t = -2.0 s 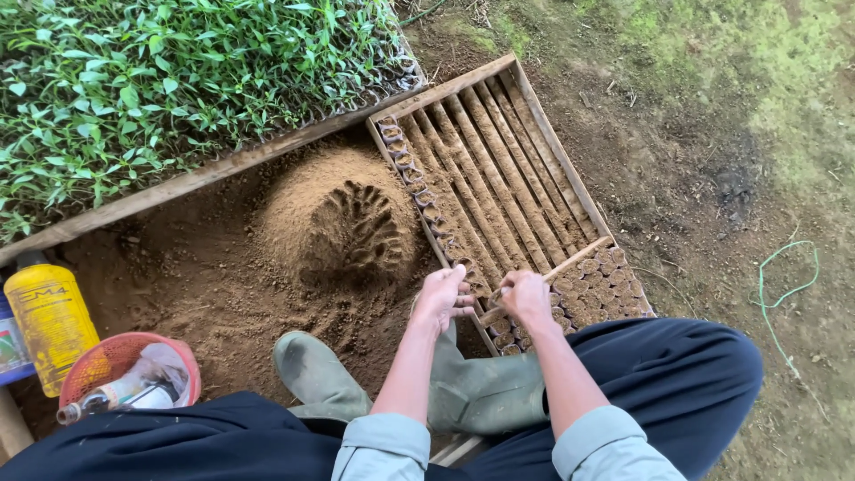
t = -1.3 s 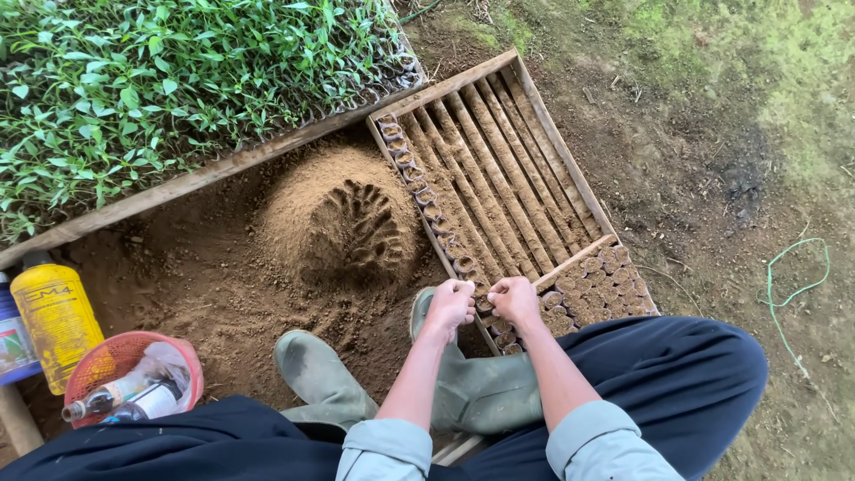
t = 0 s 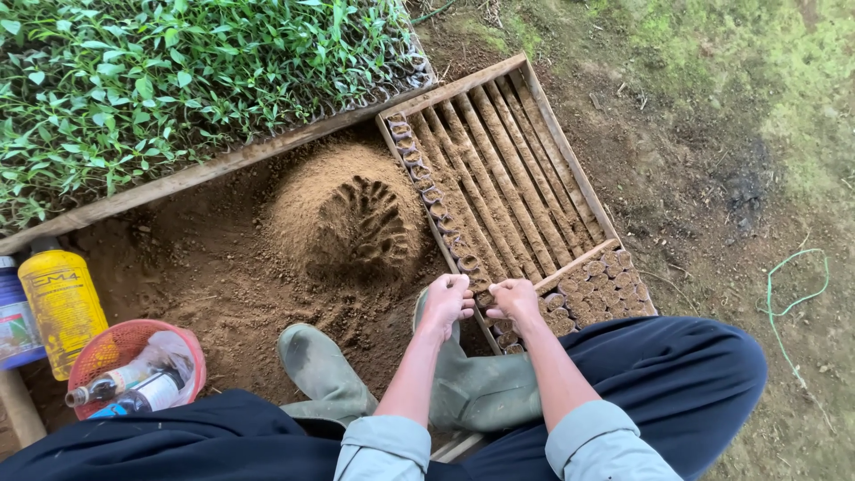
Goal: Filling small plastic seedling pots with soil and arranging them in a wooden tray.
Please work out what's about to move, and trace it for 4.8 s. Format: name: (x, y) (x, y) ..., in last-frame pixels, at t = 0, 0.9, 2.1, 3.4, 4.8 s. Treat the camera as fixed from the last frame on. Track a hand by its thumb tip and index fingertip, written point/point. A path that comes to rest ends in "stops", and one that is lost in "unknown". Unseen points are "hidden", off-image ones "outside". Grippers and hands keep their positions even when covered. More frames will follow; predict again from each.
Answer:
left hand: (466, 276)/(465, 280) (463, 274)/(463, 279) (279, 307)/(287, 304) (258, 334)/(257, 328) (342, 258)/(349, 264)
right hand: (493, 287)/(491, 288) (494, 281)/(491, 282) (295, 293)/(302, 293) (181, 366)/(184, 370) (350, 264)/(349, 263)

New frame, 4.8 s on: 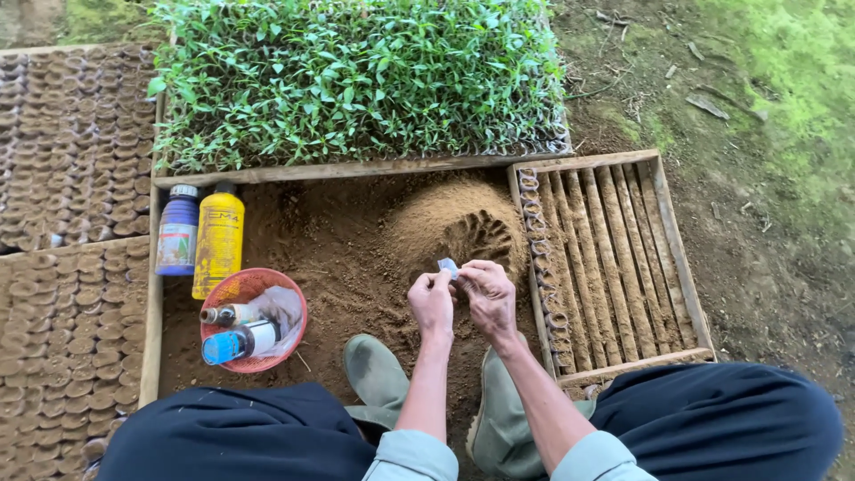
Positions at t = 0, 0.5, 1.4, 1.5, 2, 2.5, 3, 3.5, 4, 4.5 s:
small clear plastic seedling pot: (449, 269) (451, 265) (451, 277) (448, 278) (390, 273) (398, 275) (410, 274) (421, 274) (424, 273) (428, 277)
left hand: (446, 272)/(449, 279) (447, 276)/(451, 280) (450, 286)/(450, 290) (447, 287)/(446, 292) (388, 281)/(392, 282) (396, 282)/(399, 283) (410, 282)/(416, 281) (421, 282)/(426, 282) stops
right hand: (456, 279)/(456, 278) (455, 276)/(460, 265) (456, 280)/(452, 281) (456, 281)/(453, 283) (429, 320)/(422, 307) (434, 311)/(423, 300) (452, 303)/(448, 297) (436, 273)/(430, 268) (433, 275)/(430, 265) (444, 273)/(436, 262)

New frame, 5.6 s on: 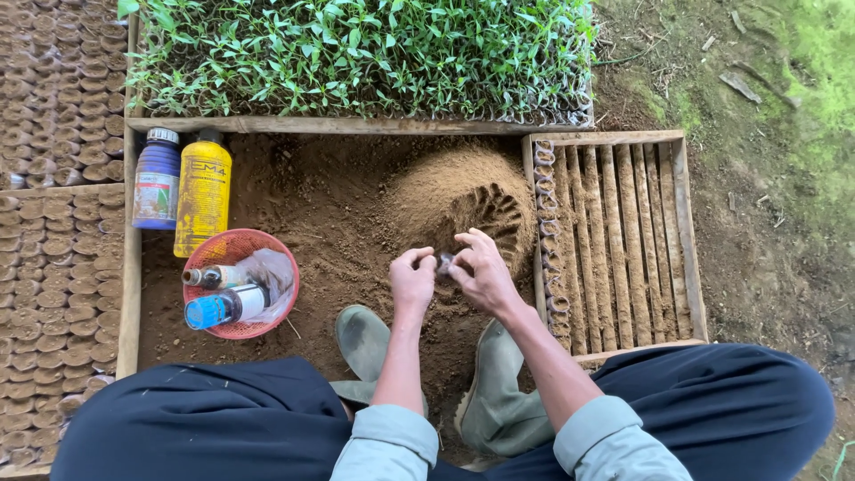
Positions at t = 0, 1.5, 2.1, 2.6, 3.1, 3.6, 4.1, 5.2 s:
small clear plastic seedling pot: (445, 263) (417, 262) (416, 256) (417, 252) (416, 247) (407, 249) (383, 253) (393, 249)
left hand: (430, 262)/(433, 250) (396, 253)/(412, 249) (396, 246)/(411, 242) (397, 241)/(410, 237) (395, 239)/(409, 235) (387, 248)/(403, 240) (364, 251)/(382, 241) (370, 243)/(391, 238)
right hand: (452, 272)/(456, 270) (431, 295)/(457, 284) (459, 254)/(453, 250) (430, 237)/(422, 235) (420, 235)/(413, 232) (434, 234)/(434, 227) (413, 297)/(403, 267) (433, 242)/(424, 242)

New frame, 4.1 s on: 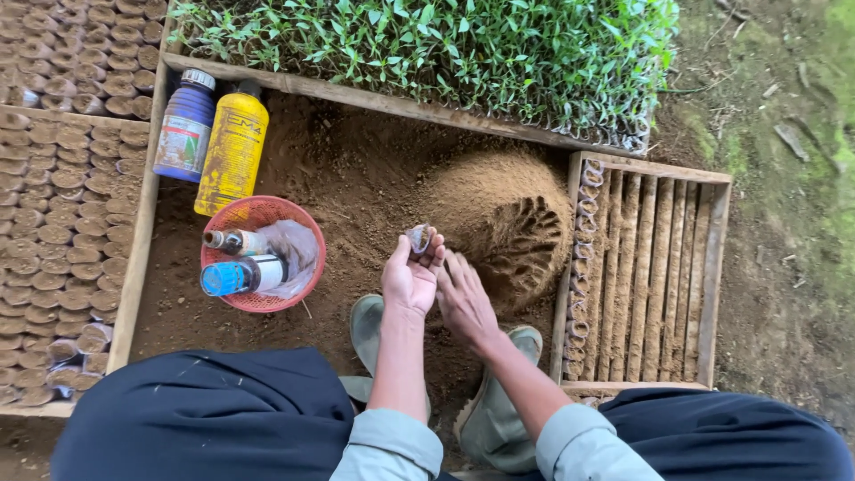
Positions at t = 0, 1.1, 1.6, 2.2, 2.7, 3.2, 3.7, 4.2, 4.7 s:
small clear plastic seedling pot: (419, 240) (433, 239) (437, 234) (439, 234) (440, 238) (445, 246) (438, 245) (427, 240) (432, 245)
left hand: (401, 235)/(421, 228) (411, 228)/(433, 227) (416, 225)/(434, 220) (418, 225)/(435, 219) (419, 230)/(441, 228) (429, 236)/(450, 231) (415, 234)/(428, 222) (405, 236)/(415, 221) (410, 239)/(419, 224)
right hand: (440, 291)/(437, 258) (484, 241)/(473, 239) (471, 226)/(462, 224) (464, 224)/(455, 222) (469, 230)/(465, 213) (456, 252)/(449, 252) (481, 266)/(480, 267) (442, 279)/(448, 279) (428, 298)/(424, 282)

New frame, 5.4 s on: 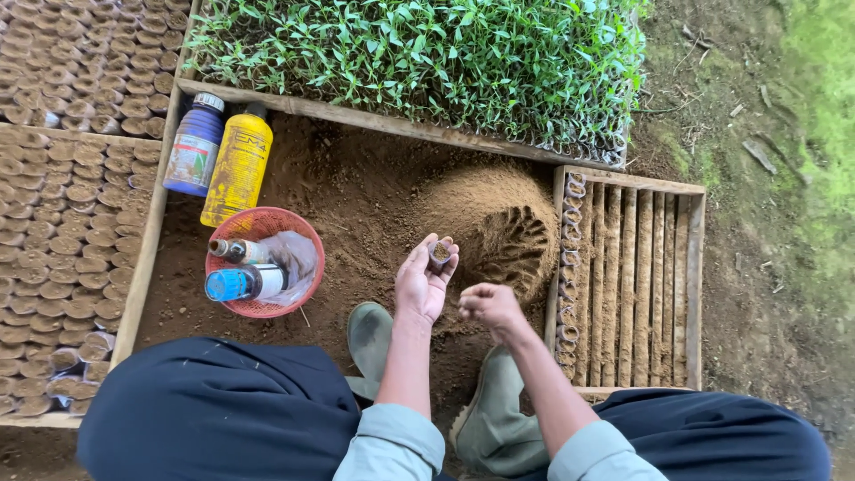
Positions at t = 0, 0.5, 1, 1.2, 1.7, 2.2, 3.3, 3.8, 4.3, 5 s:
small clear plastic seedling pot: (440, 254) (448, 249) (441, 248) (437, 248) (440, 254) (448, 250) (450, 250) (456, 251) (487, 264) (619, 350)
left hand: (420, 246)/(430, 234) (429, 241)/(435, 227) (421, 241)/(430, 231) (417, 241)/(429, 232) (421, 246)/(431, 236) (428, 241)/(437, 231) (433, 242)/(441, 233) (435, 242)/(443, 233) (475, 247)/(478, 238) (601, 327)/(595, 328)
right hand: (463, 302)/(462, 295) (469, 236)/(461, 231) (485, 242)/(481, 242) (474, 303)/(485, 302) (449, 285)/(455, 281) (484, 255)/(479, 245) (443, 247)/(450, 238) (467, 234)/(475, 228) (495, 256)/(487, 246) (626, 350)/(622, 346)

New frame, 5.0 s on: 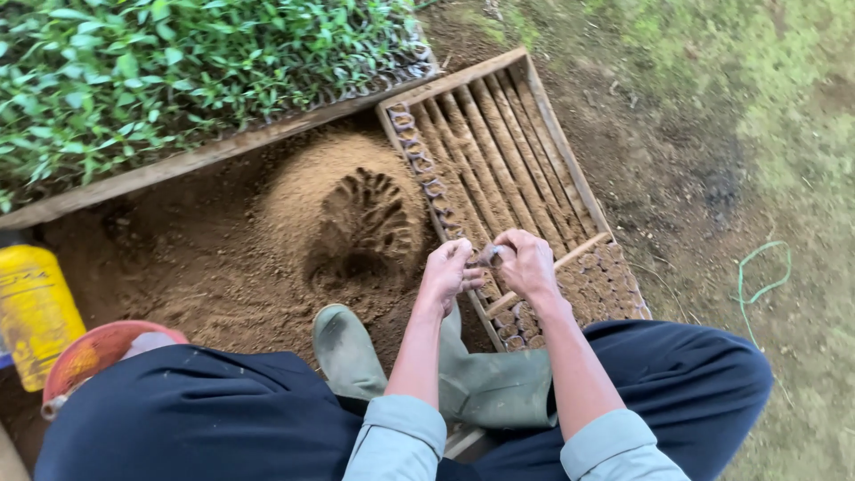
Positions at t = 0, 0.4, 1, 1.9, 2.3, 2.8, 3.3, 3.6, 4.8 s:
small clear plastic seedling pot: (493, 254) (495, 286) (482, 293) (484, 290) hidden hidden hidden hidden hidden
left hand: (469, 243)/(471, 244) (470, 275)/(473, 278) (474, 300)/(470, 301) (474, 286)/(472, 294) (403, 250)/(406, 264) (331, 277)/(317, 282) (224, 318)/(232, 322) (204, 326)/(220, 319) (197, 337)/(213, 332)
right hand: (500, 250)/(494, 249) (498, 285)/(494, 283) (487, 292)/(485, 290) (492, 285)/(489, 282) (433, 255)/(430, 243) (367, 282)/(376, 278) (236, 295)/(263, 291) (107, 339)/(112, 338) (66, 363)/(53, 365)

